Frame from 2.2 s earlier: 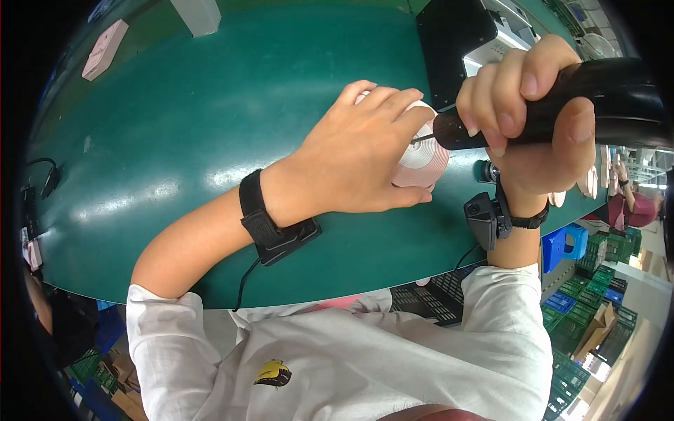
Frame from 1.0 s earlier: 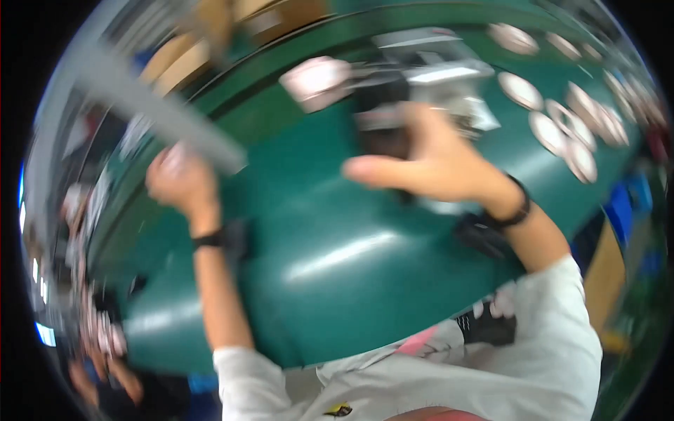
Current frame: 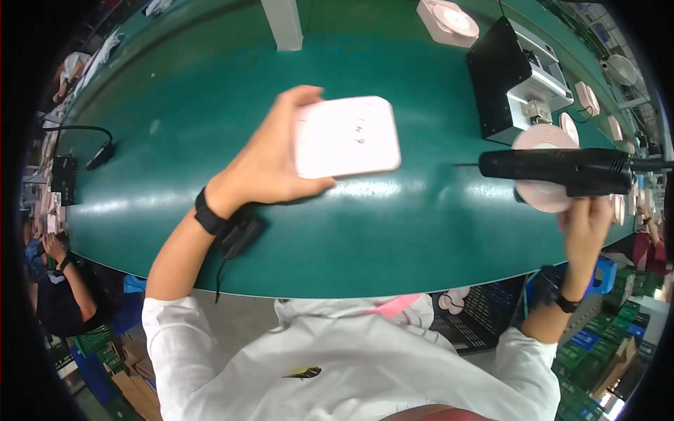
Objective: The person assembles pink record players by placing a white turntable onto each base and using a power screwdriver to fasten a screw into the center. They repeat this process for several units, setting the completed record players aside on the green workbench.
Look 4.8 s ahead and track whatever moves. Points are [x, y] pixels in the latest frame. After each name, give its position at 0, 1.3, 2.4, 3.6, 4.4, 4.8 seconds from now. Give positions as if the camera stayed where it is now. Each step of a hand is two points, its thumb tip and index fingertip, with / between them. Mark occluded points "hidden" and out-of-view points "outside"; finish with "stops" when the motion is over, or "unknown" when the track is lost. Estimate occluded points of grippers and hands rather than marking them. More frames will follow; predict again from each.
black power screwdriver: [556, 168] [556, 168] [536, 107] [520, 132] [537, 140] [518, 140]
pink record player base: [345, 137] [356, 197] [377, 184] [355, 160] [375, 149] [377, 150]
pink and white turntable disc: [547, 168] [400, 193] [380, 170] [384, 153] [399, 146] [399, 146]
left hand: [325, 177]/[317, 89] [360, 228]/[374, 146] [371, 203]/[374, 134] [394, 190]/[397, 127] [412, 161]/[410, 158] [414, 163]/[412, 161]
right hand: [586, 191]/[576, 183] [401, 235]/[434, 154] [576, 52]/[576, 57] [600, 94]/[560, 84] [644, 140]/[604, 105] [627, 139]/[575, 98]

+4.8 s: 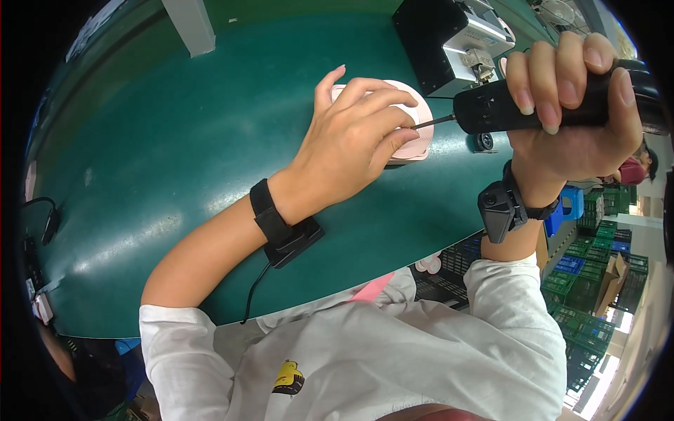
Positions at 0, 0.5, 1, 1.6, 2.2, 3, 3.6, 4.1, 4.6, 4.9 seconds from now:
black power screwdriver: [553, 100] [529, 70] [521, 65] [514, 63] [520, 68] [495, 71] stops
pink record player base: [381, 126] [380, 124] [380, 124] [381, 127] [343, 47] outside stops
pink and white turntable disc: [396, 119] [398, 119] [399, 119] [400, 121] [349, 39] outside stops
pink record player: [583, 122] [583, 122] [583, 122] [583, 122] [583, 122] [544, 109] [544, 120] [414, 228] [386, 161] [372, 151]
left hand: [406, 136]/[402, 134] [409, 155]/[395, 94] [407, 156]/[397, 94] [408, 158]/[400, 94] [334, 87]/[328, 35] [312, 104]/[297, 70] [312, 99]/[298, 62] [392, 278]/[449, 233] [344, 202]/[377, 132] [330, 191]/[342, 125]
right hand: [626, 97]/[595, 69] [559, 49]/[527, 35] [535, 40]/[508, 34] [524, 37]/[501, 34] [520, 41]/[499, 54] [545, 120]/[544, 109] [544, 139]/[558, 109] [465, 212]/[477, 180] [509, 174]/[510, 176] [523, 155]/[519, 152]

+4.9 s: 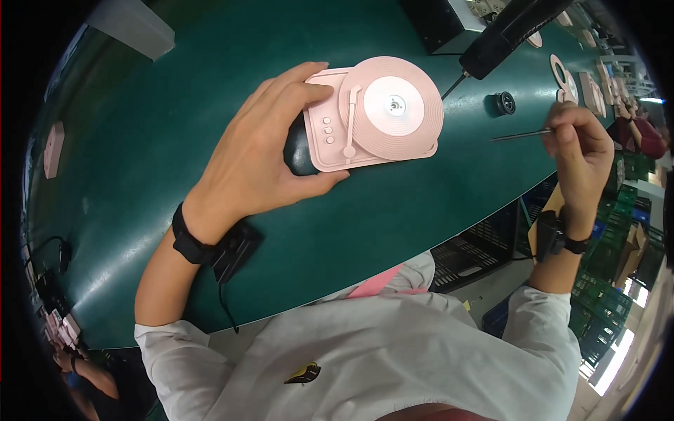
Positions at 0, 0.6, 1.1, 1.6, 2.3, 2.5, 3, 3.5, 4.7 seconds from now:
pink record player: [374, 116] [372, 116] [380, 123] [374, 124] [372, 119] [374, 117] [385, 114] [420, 33] outside
thin metal rod: [527, 134] [419, 94] [408, 94] [401, 94] [411, 91] [417, 93] [542, 86] [589, 127] hidden
pink record player: [592, 93] [592, 93] [592, 93] [592, 93] [592, 93] [592, 93] [592, 93] [592, 93] [582, 104]
left hand: [329, 166]/[333, 90] [332, 170]/[337, 72] [333, 172]/[346, 71] [329, 173]/[342, 71] [328, 176]/[340, 70] [328, 175]/[340, 69] [319, 174]/[329, 89] [240, 157]/[184, 63] outside
right hand: [555, 121]/[549, 116] [424, 79]/[433, 83] [433, 78]/[428, 92] [423, 93]/[425, 101] [434, 93]/[424, 96] [434, 89]/[423, 96] [593, 112]/[549, 96] [595, 120]/[587, 122] [589, 119]/[582, 122]

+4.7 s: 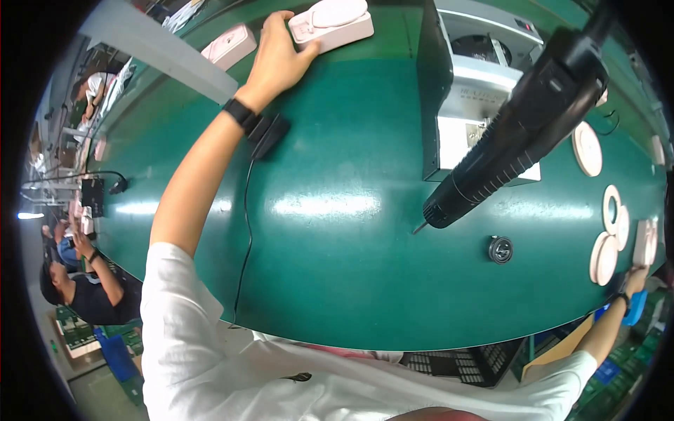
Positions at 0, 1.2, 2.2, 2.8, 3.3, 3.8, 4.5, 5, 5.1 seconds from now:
pink record player: [331, 24] [338, 36] hidden hidden hidden hidden hidden hidden hidden
thin metal rod: hidden [374, 200] [355, 180] [338, 185] [333, 198] [372, 208] [358, 208] [344, 195] [343, 197]
pink record player: [645, 244] [315, 237] [351, 192] [345, 195] [343, 202] [343, 199] [336, 203] [341, 203] [342, 202]
pink record player base: [229, 46] [241, 148] [231, 154] stops
left hand: [321, 41]/[290, 13] [253, 178]/[215, 130] [329, 239]/[323, 148] [322, 241]/[312, 150] [318, 246]/[322, 157] [317, 241]/[308, 167] [309, 242]/[303, 171] stops
right hand: [646, 263]/[638, 266] [345, 204]/[367, 217] [350, 153]/[364, 171] [327, 166]/[357, 183] [332, 179]/[354, 188] [403, 184]/[398, 193] [379, 218]/[387, 204] [354, 185]/[367, 186] [351, 183]/[364, 185]

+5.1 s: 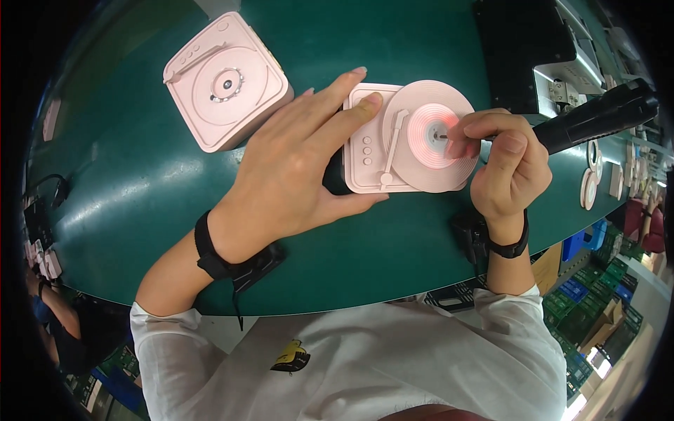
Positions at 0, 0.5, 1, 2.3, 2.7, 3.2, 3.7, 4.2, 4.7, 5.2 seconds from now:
thin metal rod: [460, 137] [459, 132] [466, 137] [483, 147] [471, 141] [464, 140] [475, 143] stops
right hand: [511, 131]/[468, 124] [467, 114]/[461, 128] [499, 124]/[471, 126] [539, 160]/[493, 138] [497, 141]/[476, 132] [457, 136]/[464, 132] [494, 138]/[479, 132] [533, 148]/[488, 133] stops

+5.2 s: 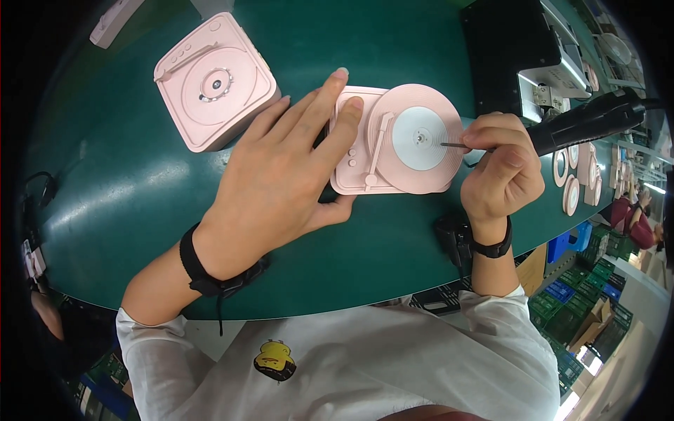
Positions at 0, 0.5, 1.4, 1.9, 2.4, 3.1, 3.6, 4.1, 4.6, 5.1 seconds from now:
thin metal rod: [461, 146] [461, 147] [478, 162] [480, 161] [500, 181] hidden hidden hidden hidden [446, 102]
pink record player: [396, 140] [394, 139] [396, 141] [392, 138] [415, 53] outside stops
pink record player base: [116, 19] [116, 19] [116, 19] [116, 19] [116, 19] outside outside [248, 58] [162, 88] [162, 88]
pink record player: hidden hidden [587, 163] [587, 163] [587, 163] [587, 163] [579, 158] [592, 177] [393, 138] [375, 125]
left hand: [333, 183]/[360, 102] [337, 182]/[362, 98] [347, 186]/[372, 105] [342, 185]/[363, 99] [372, 75]/outside outside outside [257, 87]/[234, 20] [345, 168]/[334, 86] [353, 182]/[334, 97]
right hand: [514, 150]/[471, 135] [507, 145]/[468, 133] [529, 169]/[480, 150] [532, 177]/[475, 146] [545, 209]/[490, 168] [595, 179]/[585, 183] [575, 164]/[583, 165] [579, 197]/[607, 188] [435, 184]/[452, 116] [465, 83]/[445, 78]

